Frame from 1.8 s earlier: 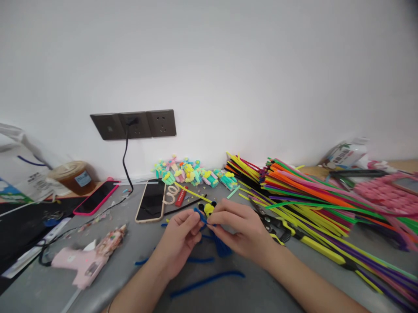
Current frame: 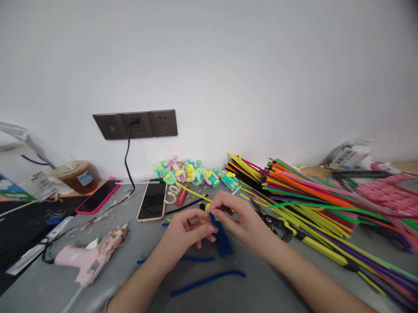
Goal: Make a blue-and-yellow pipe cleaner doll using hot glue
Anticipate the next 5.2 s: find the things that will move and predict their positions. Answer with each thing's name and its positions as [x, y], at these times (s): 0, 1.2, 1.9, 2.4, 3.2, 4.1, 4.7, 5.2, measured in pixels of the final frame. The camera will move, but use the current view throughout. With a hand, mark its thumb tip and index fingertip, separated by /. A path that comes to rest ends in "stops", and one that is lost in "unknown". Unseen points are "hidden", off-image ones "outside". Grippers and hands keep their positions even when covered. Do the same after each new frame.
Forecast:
coiled blue pipe cleaner: [213, 220] [208, 219] [205, 220] [210, 234] [226, 253] [204, 215] [207, 219] [204, 215]
left hand: [217, 225]/[213, 224] [208, 224]/[208, 238] [205, 218]/[197, 241] [212, 232]/[199, 253] [226, 251]/[217, 280] [205, 218]/[207, 233] [208, 223]/[209, 238] [207, 219]/[206, 214]
right hand: [211, 209]/[211, 218] [212, 215]/[213, 221] [209, 218]/[207, 218] [209, 235]/[214, 234] [230, 260]/[225, 239] [209, 213]/[205, 217] [209, 217]/[208, 223] [210, 213]/[209, 217]

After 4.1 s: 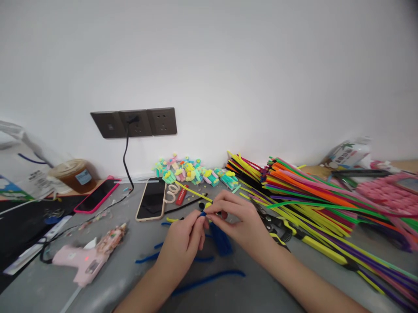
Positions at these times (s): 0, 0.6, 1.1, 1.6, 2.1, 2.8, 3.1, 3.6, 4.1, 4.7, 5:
coiled blue pipe cleaner: [203, 215] [206, 219] [203, 215] [194, 206] [189, 203] [202, 214] stops
long blue pipe cleaner: [199, 259] [199, 259] [199, 259] [177, 260] [180, 265] [247, 208] [245, 208] [249, 212] [251, 232] [248, 242] [247, 243]
left hand: [203, 218]/[206, 233] [207, 223]/[208, 238] [206, 219]/[205, 214] [194, 208]/[193, 208] [190, 205]/[191, 201] [204, 219]/[203, 215] [206, 219]/[204, 215] [201, 216]/[198, 217] [205, 218]/[201, 219] [205, 218]/[204, 212] [208, 219]/[206, 216]
right hand: [208, 212]/[204, 217] [208, 217]/[207, 223] [209, 213]/[208, 217] [199, 252]/[201, 247] [204, 244]/[205, 251] [210, 213]/[217, 215] [209, 212]/[216, 217] [208, 209]/[203, 208] [206, 214]/[206, 214] [208, 215]/[211, 221] [211, 214]/[210, 219]

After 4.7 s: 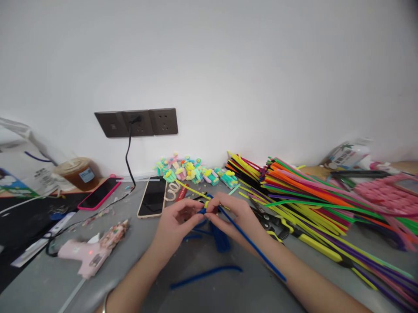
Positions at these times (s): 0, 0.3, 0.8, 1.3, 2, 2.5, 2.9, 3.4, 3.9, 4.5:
long blue pipe cleaner: [246, 237] [244, 238] [247, 231] [248, 226] [253, 226] [256, 220] [255, 222] [254, 223] [255, 205] [251, 184]
left hand: [205, 214]/[204, 208] [208, 215]/[206, 212] [207, 209]/[206, 215] [205, 212]/[206, 219] [210, 218]/[208, 231] [215, 221]/[211, 233] [214, 217]/[209, 219] [208, 217]/[206, 217] [205, 216]/[206, 214] [203, 213]/[205, 211]
right hand: [207, 211]/[210, 217] [210, 211]/[210, 216] [208, 209]/[212, 216] [206, 208]/[211, 215] [206, 222]/[211, 220] [209, 225]/[212, 222] [208, 215]/[211, 216] [210, 212]/[209, 210] [214, 195]/[219, 197] [231, 181]/[228, 208]

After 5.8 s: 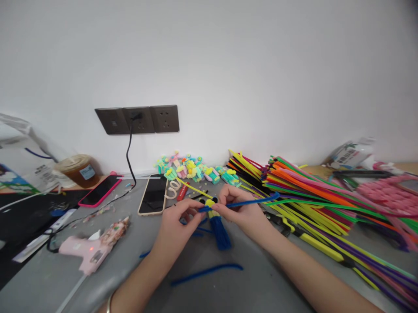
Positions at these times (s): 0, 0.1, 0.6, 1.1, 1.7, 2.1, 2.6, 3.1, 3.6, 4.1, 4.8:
coiled blue pipe cleaner: [204, 210] [204, 210] [204, 209] [206, 209] [206, 213] [206, 220] [208, 230] [209, 242] stops
long blue pipe cleaner: [247, 203] [247, 203] [246, 202] [246, 203] [246, 211] [247, 207] [238, 206] [233, 202] [243, 202] [237, 201] [222, 218]
left hand: [203, 212]/[205, 209] [203, 212]/[205, 210] [206, 213]/[204, 209] [206, 210]/[204, 208] [209, 212]/[203, 212] [213, 217]/[206, 217] [218, 230]/[211, 232] [219, 236]/[213, 237] [217, 222]/[212, 226] [211, 213]/[204, 221] [228, 262]/[209, 258]
right hand: [210, 203]/[225, 208] [209, 202]/[225, 207] [210, 201]/[225, 207] [209, 203]/[224, 208] [211, 214]/[212, 214] [211, 215]/[214, 218] [217, 230]/[217, 233] [217, 223]/[220, 225] [215, 214]/[217, 214] [214, 216]/[215, 211] [212, 241]/[215, 235]

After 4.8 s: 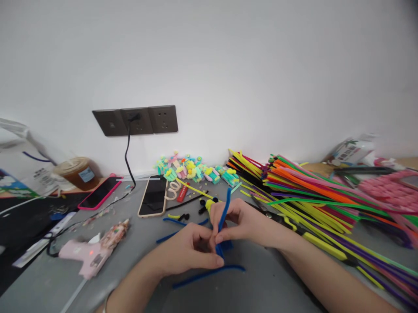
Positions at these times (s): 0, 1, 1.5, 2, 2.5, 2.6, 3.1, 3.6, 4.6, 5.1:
long blue pipe cleaner: [223, 219] [227, 200] [226, 205] [237, 204] [230, 236] [228, 240] [234, 221] [218, 209] [225, 201] [230, 224]
left hand: [230, 265]/[210, 260] [219, 223]/[213, 232] [217, 228]/[210, 237] [207, 210]/[206, 207] [204, 210]/[202, 208] [204, 210]/[203, 212] [205, 207]/[202, 213] [222, 233]/[216, 241] [212, 218]/[215, 223] [210, 209]/[210, 218]
right hand: [213, 243]/[216, 237] [211, 216]/[214, 213] [208, 218]/[213, 217] [216, 208]/[224, 208] [212, 222]/[218, 235] [213, 221]/[215, 236] [214, 218]/[213, 222] [211, 223]/[212, 225] [210, 211]/[217, 210] [216, 211]/[217, 222]

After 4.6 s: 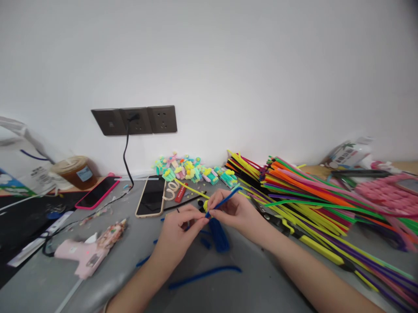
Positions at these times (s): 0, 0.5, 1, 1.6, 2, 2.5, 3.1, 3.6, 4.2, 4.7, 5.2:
long blue pipe cleaner: [223, 202] [227, 225] [219, 227] [218, 221] [215, 205] [215, 206] [217, 214] [218, 207] [220, 211] stops
left hand: [209, 219]/[212, 224] [207, 209]/[207, 219] [205, 208]/[202, 220] [205, 208]/[201, 220] [212, 219]/[205, 233] [214, 221]/[211, 234] [218, 228]/[209, 244] [210, 221]/[206, 226] [204, 220]/[206, 229] [208, 218]/[206, 222] [209, 222]/[208, 223]
right hand: [207, 212]/[214, 210] [214, 212]/[214, 223] [211, 215]/[206, 224] [209, 217]/[207, 223] [207, 215]/[208, 214] [209, 217]/[209, 213] [212, 228]/[211, 221] [208, 216]/[214, 211] [208, 220]/[218, 216] [208, 217]/[213, 213] [213, 219]/[214, 213]

